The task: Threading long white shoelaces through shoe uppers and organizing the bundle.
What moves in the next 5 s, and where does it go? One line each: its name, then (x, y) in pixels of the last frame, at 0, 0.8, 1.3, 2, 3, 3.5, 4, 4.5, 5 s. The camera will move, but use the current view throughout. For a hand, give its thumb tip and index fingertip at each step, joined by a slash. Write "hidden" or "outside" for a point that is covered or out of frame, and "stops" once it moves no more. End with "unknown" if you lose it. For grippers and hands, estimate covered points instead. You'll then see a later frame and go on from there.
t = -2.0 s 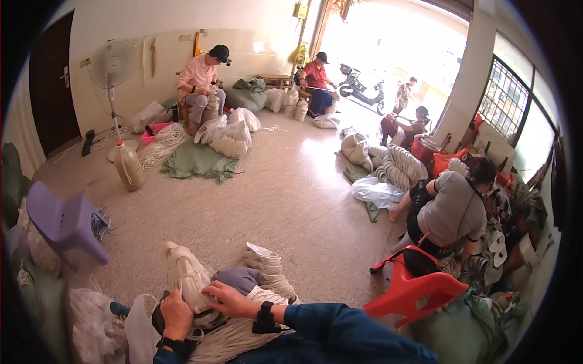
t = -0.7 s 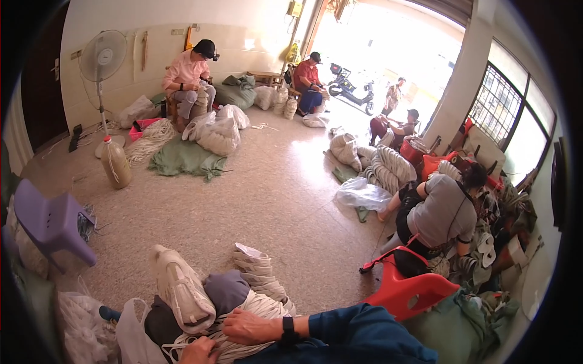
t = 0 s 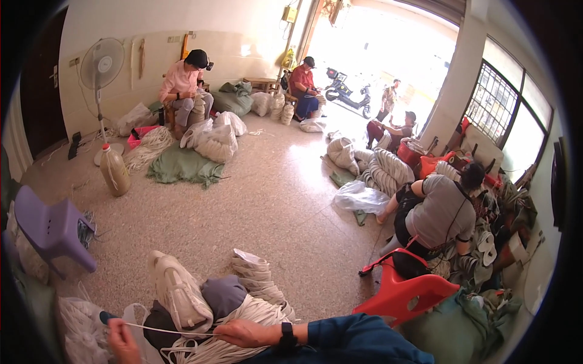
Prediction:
long white shoelace: (171, 331) (200, 282) (215, 307) (218, 321) (218, 313) (204, 311) (194, 303) (192, 300) (187, 302)
left hand: (126, 327)/(127, 328) (94, 314)/(95, 314) (114, 338)/(115, 338) (175, 341)/(171, 337) (200, 325)/(195, 320) (206, 310)/(194, 303) (202, 310)/(190, 296) (205, 311)/(189, 294) (201, 317)/(187, 300)
right hand: (221, 338)/(217, 334) (282, 243)/(280, 260) (307, 233)/(302, 231) (255, 285)/(248, 284) (237, 296)/(238, 300) (215, 293)/(214, 295) (201, 291)/(201, 291) (197, 288)/(197, 287) (190, 292)/(191, 289)

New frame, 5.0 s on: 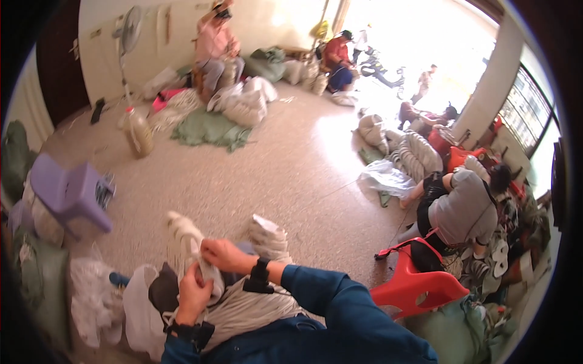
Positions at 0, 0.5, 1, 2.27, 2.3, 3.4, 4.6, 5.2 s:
long white shoelace: (200, 264) (201, 261) (198, 263) (199, 259) (199, 259) (191, 264) (228, 257) (215, 252)
left hand: (211, 281)/(199, 262) (213, 279)/(202, 260) (203, 273)/(200, 258) (200, 266)/(201, 256) (200, 266)/(201, 256) (183, 278)/(181, 281) (212, 291)/(215, 297) (222, 294)/(229, 303)
right hand: (204, 254)/(206, 251) (205, 252)/(208, 249) (201, 258)/(208, 252) (202, 257)/(205, 253) (203, 258)/(206, 254) (203, 260)/(206, 250) (252, 251)/(247, 243) (220, 292)/(218, 291)

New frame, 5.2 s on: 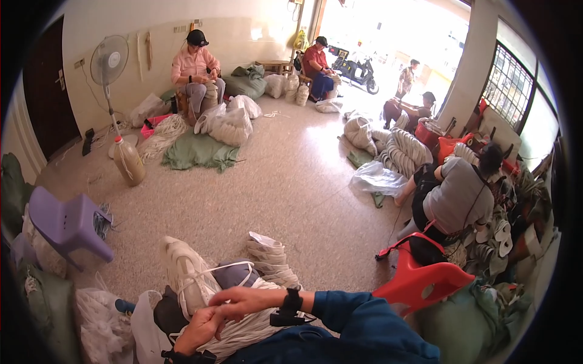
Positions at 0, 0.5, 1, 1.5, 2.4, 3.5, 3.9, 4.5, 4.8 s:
long white shoelace: (211, 273) (238, 275) (216, 277) (233, 281) (209, 277) (205, 280) (202, 276) (200, 281) (194, 278)
left hand: (223, 311)/(231, 320) (202, 328)/(210, 334) (221, 305)/(227, 313) (206, 325)/(213, 329) (213, 306)/(213, 305) (211, 307)/(207, 306) (201, 298)/(199, 297) (200, 293)/(196, 291) (183, 280)/(174, 271)
right hand: (221, 310)/(219, 309) (272, 232)/(275, 238) (228, 300)/(224, 297) (268, 257)/(270, 256) (230, 300)/(227, 297) (218, 307)/(215, 303) (217, 292)/(218, 290) (205, 276)/(208, 280) (202, 276)/(207, 279)

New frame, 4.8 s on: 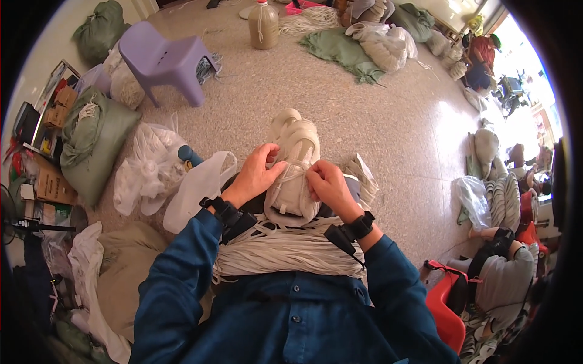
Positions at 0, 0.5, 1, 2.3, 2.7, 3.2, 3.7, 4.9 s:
left hand: (285, 163)/(280, 148) (293, 169)/(293, 153) (290, 171)/(296, 153) (294, 173)/(298, 154) (294, 173)/(297, 155) (295, 169)/(298, 156) (297, 163)/(299, 154) (280, 170)/(275, 161)
right hand: (308, 171)/(310, 177) (307, 177)/(308, 183) (307, 178)/(309, 183) (304, 182)/(309, 184) (307, 182)/(312, 183) (305, 183)/(307, 182) (298, 179)/(302, 175) (293, 155)/(297, 153)

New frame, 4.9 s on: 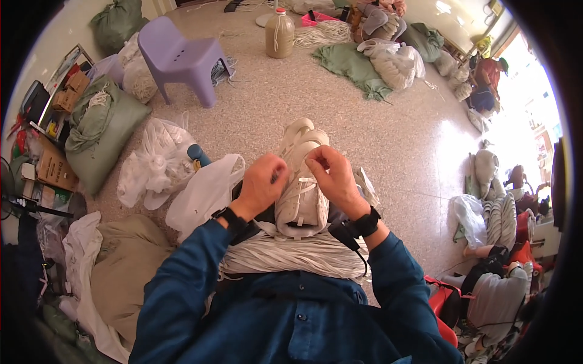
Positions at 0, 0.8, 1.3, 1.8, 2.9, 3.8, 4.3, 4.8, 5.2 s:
long white shoelace: (303, 184) (314, 184) (307, 181) (215, 148) (326, 158) (332, 190) (329, 184) (325, 184) (323, 184)
left hand: (291, 175)/(287, 166) (297, 184)/(296, 183) (263, 166)/(264, 164) (85, 118)/(84, 106) (264, 176)/(265, 173) (283, 181)/(282, 179) (295, 176)/(294, 175) (297, 176)/(296, 175) (299, 181)/(296, 176)
right hand: (306, 161)/(309, 160) (317, 201)/(326, 198) (304, 210)/(319, 189) (305, 198)/(316, 184) (413, 145)/(404, 141) (398, 200)/(391, 200) (390, 202)/(388, 199) (320, 207)/(316, 198) (312, 208)/(313, 206)

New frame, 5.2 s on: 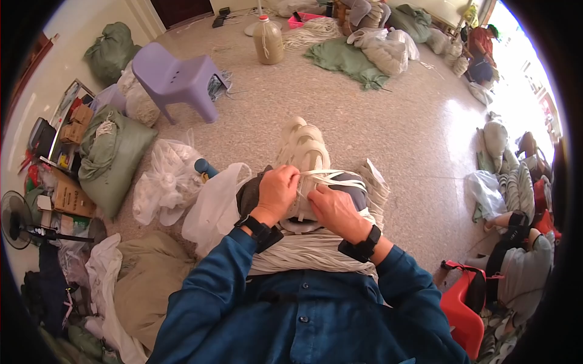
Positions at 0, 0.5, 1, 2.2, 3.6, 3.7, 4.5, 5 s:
long white shoelace: (323, 177) (321, 176) (324, 175) (316, 173) (312, 173) (312, 172) (303, 208) (331, 190)
left hand: (300, 178)/(297, 174) (297, 184)/(295, 168) (292, 179)/(293, 168) (294, 179)/(293, 173) (294, 179)/(293, 172) (290, 177)/(289, 171) (317, 197)/(290, 169) (328, 222)/(328, 211)
right hand: (315, 203)/(316, 200) (317, 206)/(310, 193) (312, 204)/(308, 188) (320, 220)/(324, 222) (299, 195)/(296, 199) (300, 194)/(297, 198) (291, 291)/(277, 293) (369, 168)/(359, 171)

